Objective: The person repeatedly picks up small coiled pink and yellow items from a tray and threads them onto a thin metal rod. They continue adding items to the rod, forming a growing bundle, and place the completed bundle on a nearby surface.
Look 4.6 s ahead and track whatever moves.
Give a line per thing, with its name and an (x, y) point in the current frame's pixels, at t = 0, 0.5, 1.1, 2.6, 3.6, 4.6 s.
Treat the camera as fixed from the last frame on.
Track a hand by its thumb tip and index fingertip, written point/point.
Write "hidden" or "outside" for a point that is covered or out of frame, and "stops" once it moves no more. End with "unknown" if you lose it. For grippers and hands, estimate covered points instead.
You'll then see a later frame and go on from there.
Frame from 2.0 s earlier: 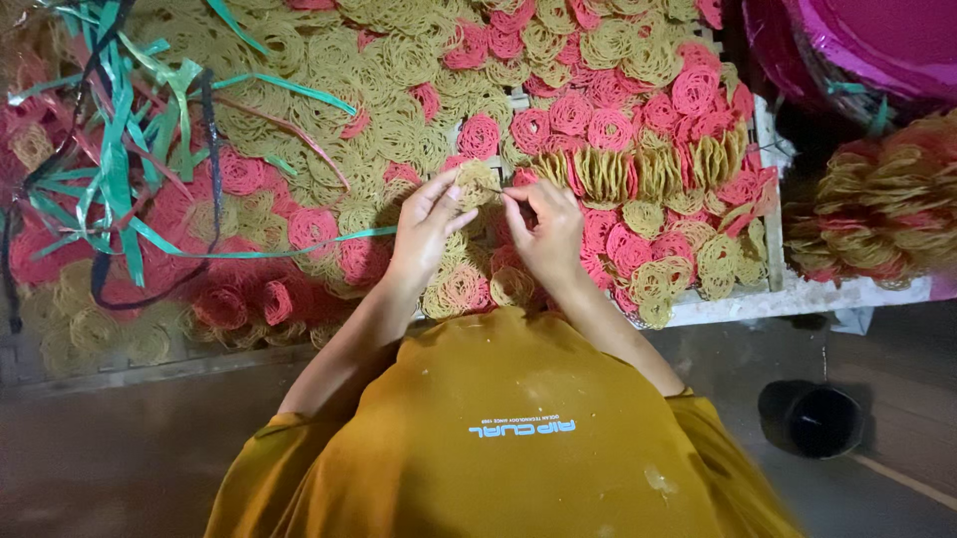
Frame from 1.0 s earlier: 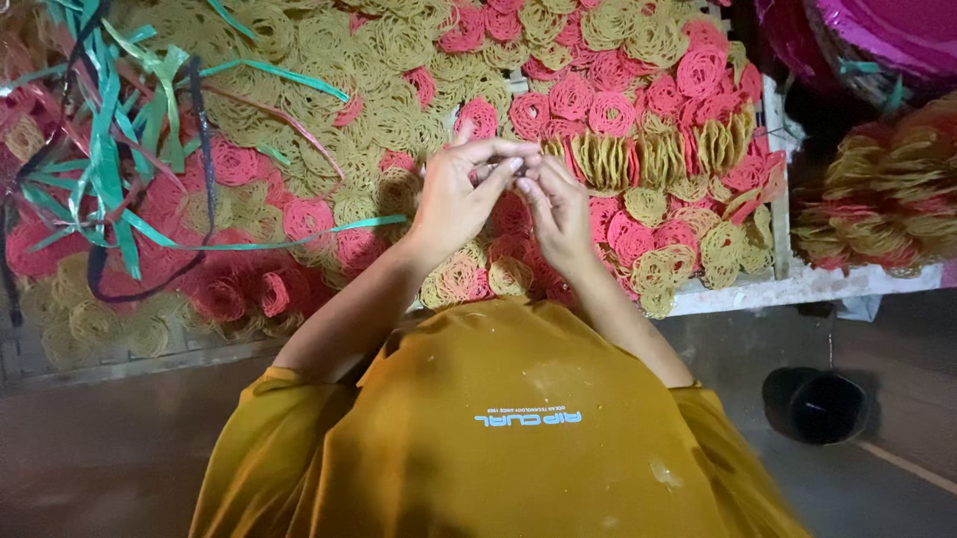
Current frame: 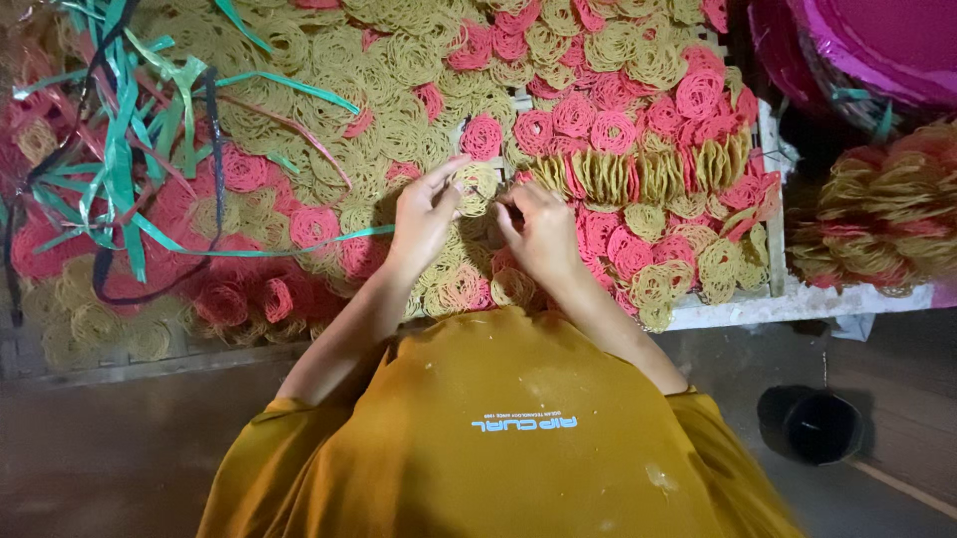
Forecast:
yellow coil: (474, 187) (479, 183) (478, 180) (520, 194) hidden hidden
yellow coil: hidden hidden hidden hidden (469, 182) (510, 187)
left hand: (459, 186)/(467, 156) (465, 190)/(471, 158) (469, 191)/(462, 169) (496, 172)/(507, 162) (458, 180)/(460, 160) (494, 178)/(509, 161)
right hand: (498, 206)/(505, 203) (498, 206)/(508, 204) (500, 202)/(510, 201) (553, 172)/(545, 154) (501, 199)/(511, 199) (515, 195)/(516, 170)

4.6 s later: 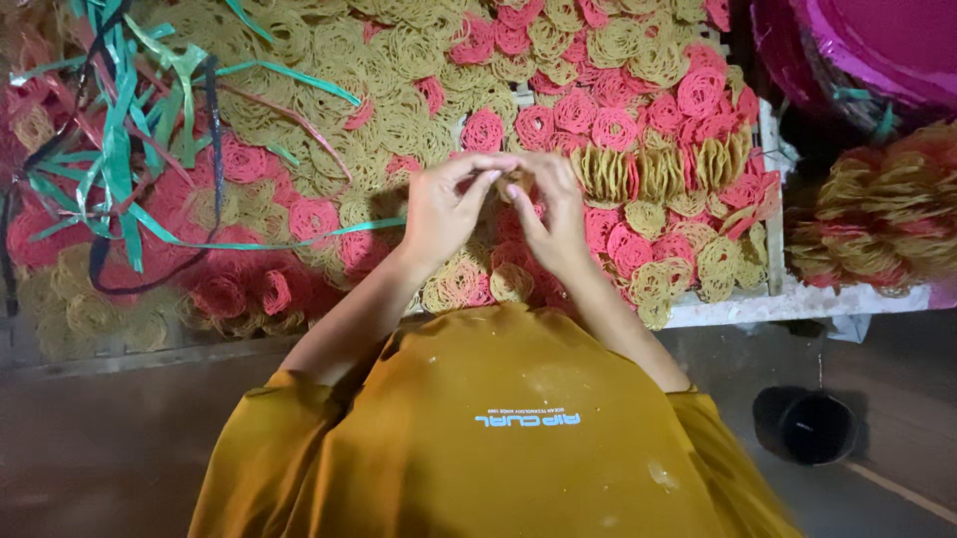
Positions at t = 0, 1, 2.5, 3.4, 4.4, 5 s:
yellow coil: hidden (467, 173) (476, 171) (515, 169) hidden hidden
left hand: (493, 173)/(509, 156) (463, 187)/(471, 157) (471, 195)/(472, 146) (497, 170)/(512, 151) (439, 189)/(444, 157) (438, 170)/(442, 139)
right hand: (515, 190)/(515, 166) (498, 191)/(504, 193) (495, 195)/(504, 200) (515, 185)/(514, 179) (501, 198)/(503, 196) (497, 197)/(501, 196)

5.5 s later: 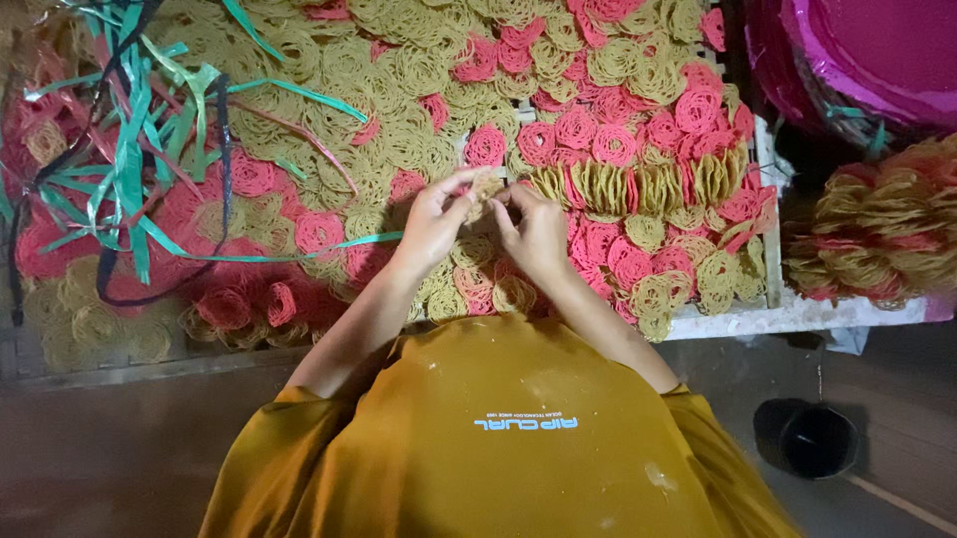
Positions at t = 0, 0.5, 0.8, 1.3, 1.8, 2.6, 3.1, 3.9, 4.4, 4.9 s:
yellow coil: (480, 194) (509, 199) hidden hidden hidden hidden hidden hidden hidden hidden
yellow coil: hidden hidden hidden (462, 192) (473, 187) (485, 186) (492, 189) hidden hidden hidden
yellow coil: (514, 294) (514, 294) (514, 294) (514, 294) (514, 294) (514, 294) (514, 294) (512, 299) (468, 181) (507, 187)
left hand: (468, 195)/(489, 170) (499, 188)/(509, 179) (501, 250)/(489, 207) (446, 183)/(463, 178) (459, 182)/(473, 168) (464, 186)/(479, 169) (483, 190)/(492, 175) (502, 307)/(512, 278) (456, 185)/(468, 162) (483, 184)/(499, 180)
right hand: (496, 204)/(502, 202) (523, 197)/(521, 175) (521, 196)/(512, 190) (496, 213)/(500, 210) (498, 207)/(503, 208) (493, 202)/(496, 201) (498, 204)/(503, 203) (546, 184)/(535, 182) (500, 202)/(503, 208) (511, 195)/(512, 186)

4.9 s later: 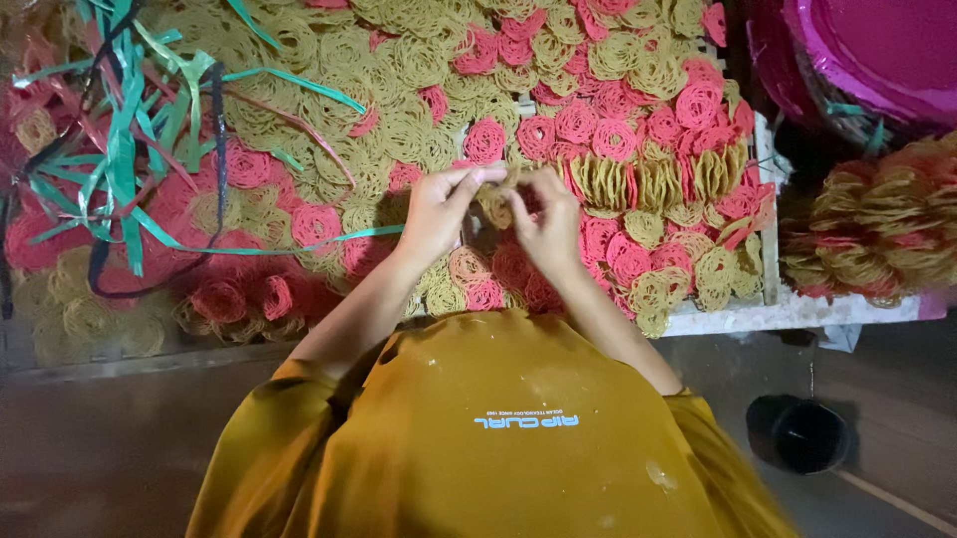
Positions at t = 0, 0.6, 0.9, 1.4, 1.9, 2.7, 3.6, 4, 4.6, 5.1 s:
yellow coil: hidden hidden (447, 188) (463, 181) (473, 189) (490, 184) hidden hidden hidden hidden
pink coil: (464, 177) (464, 177) (464, 177) hidden hidden hidden (465, 179) (464, 167) (477, 173) (484, 175)
left hand: (482, 178)/(497, 174) (432, 261)/(434, 217) (436, 177)/(453, 169) (446, 175)/(465, 160) (463, 184)/(481, 168) (481, 183)/(492, 171) (461, 177)/(459, 146) (455, 172)/(456, 155) (472, 183)/(475, 160) (476, 193)/(483, 168)
right hand: (509, 189)/(510, 181) (522, 186)/(514, 184) (494, 203)/(495, 203) (489, 203)/(492, 200) (493, 196)/(498, 197) (505, 200)/(505, 193) (521, 186)/(521, 182) (495, 181)/(499, 182) (495, 189)/(503, 186) (492, 191)/(496, 184)

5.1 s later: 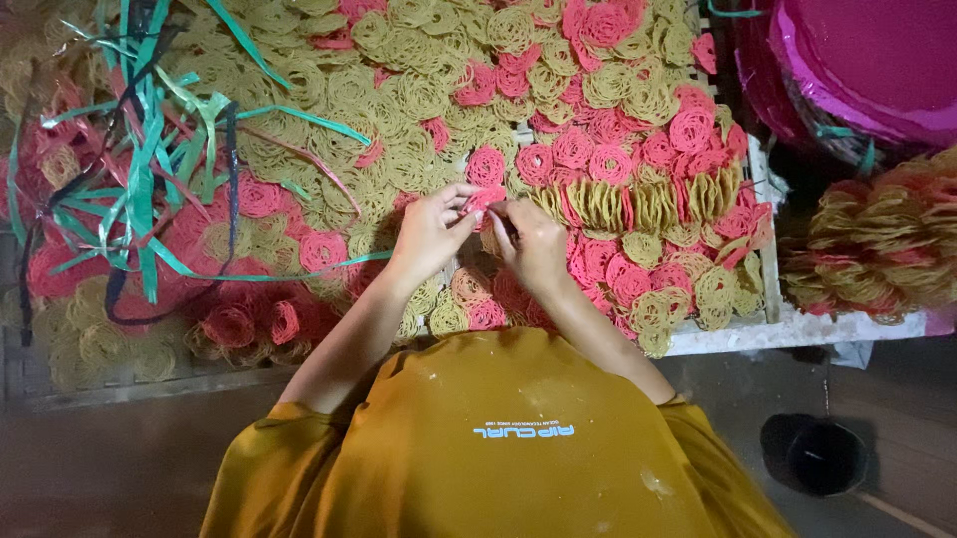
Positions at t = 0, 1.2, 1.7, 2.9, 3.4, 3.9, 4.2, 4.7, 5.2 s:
strung bundle of yellow and pink coils: (632, 203) (642, 206) (637, 204) (632, 204) (624, 208) (632, 204) (630, 203) (591, 195) (574, 200)
pink coil: (486, 200) (499, 230) hidden hidden hidden hidden hidden hidden hidden
pink coil: (486, 166) (486, 168) (471, 179) (489, 192) (475, 209) (483, 216) hidden hidden hidden
left hand: (479, 217)/(484, 193) (488, 185)/(495, 151) (461, 179)/(460, 157) (478, 207)/(480, 180) (459, 212)/(467, 199) (471, 194)/(480, 184) (450, 199)/(459, 184) (422, 248)/(426, 232) (419, 239)/(419, 234)
right hand: (493, 216)/(498, 209) (530, 207)/(524, 200) (495, 198)/(498, 199) (492, 208)/(502, 208) (481, 215)/(484, 210) (491, 196)/(487, 186) (487, 195)/(487, 191) (579, 211)/(572, 209) (720, 184)/(723, 176)

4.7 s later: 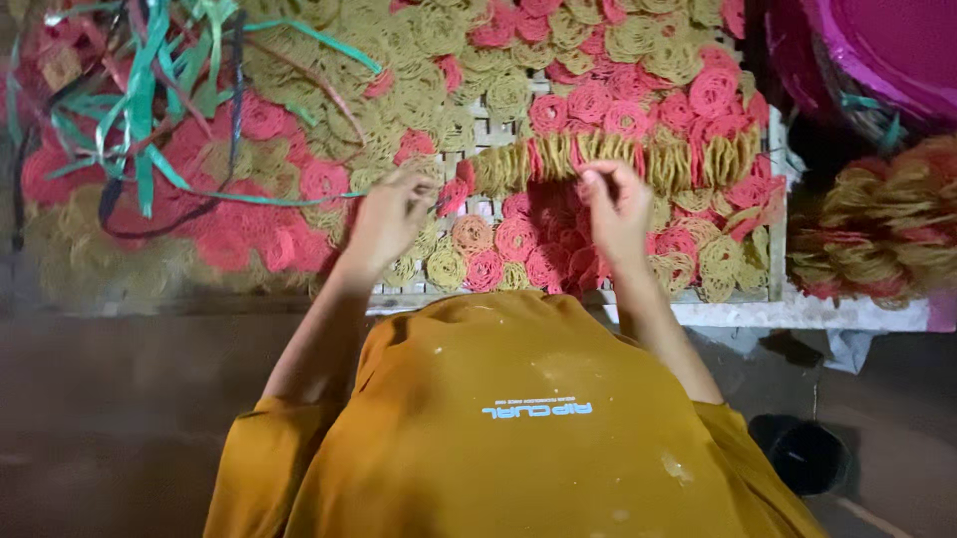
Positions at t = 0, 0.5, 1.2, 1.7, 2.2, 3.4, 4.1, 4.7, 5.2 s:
strung bundle of yellow and pink coils: (601, 158) (583, 163) (574, 159) (560, 142) (577, 154) (617, 178) (608, 168) (595, 159) (623, 170)
left hand: (425, 201)/(430, 185) (422, 192)/(423, 187) (411, 147)/(395, 137) (388, 118)/(385, 107) (418, 92)/(423, 84) (657, 119)/(657, 122) (641, 138)/(650, 139) (591, 111)/(598, 101) (625, 86)/(638, 90)
right hand: (587, 174)/(581, 171) (734, 158)/(738, 149) (725, 126)/(729, 127) (750, 99)/(745, 100) (766, 130)/(769, 138) (688, 117)/(693, 108) (651, 146)/(673, 115) (622, 195)/(621, 191) (685, 165)/(685, 168)

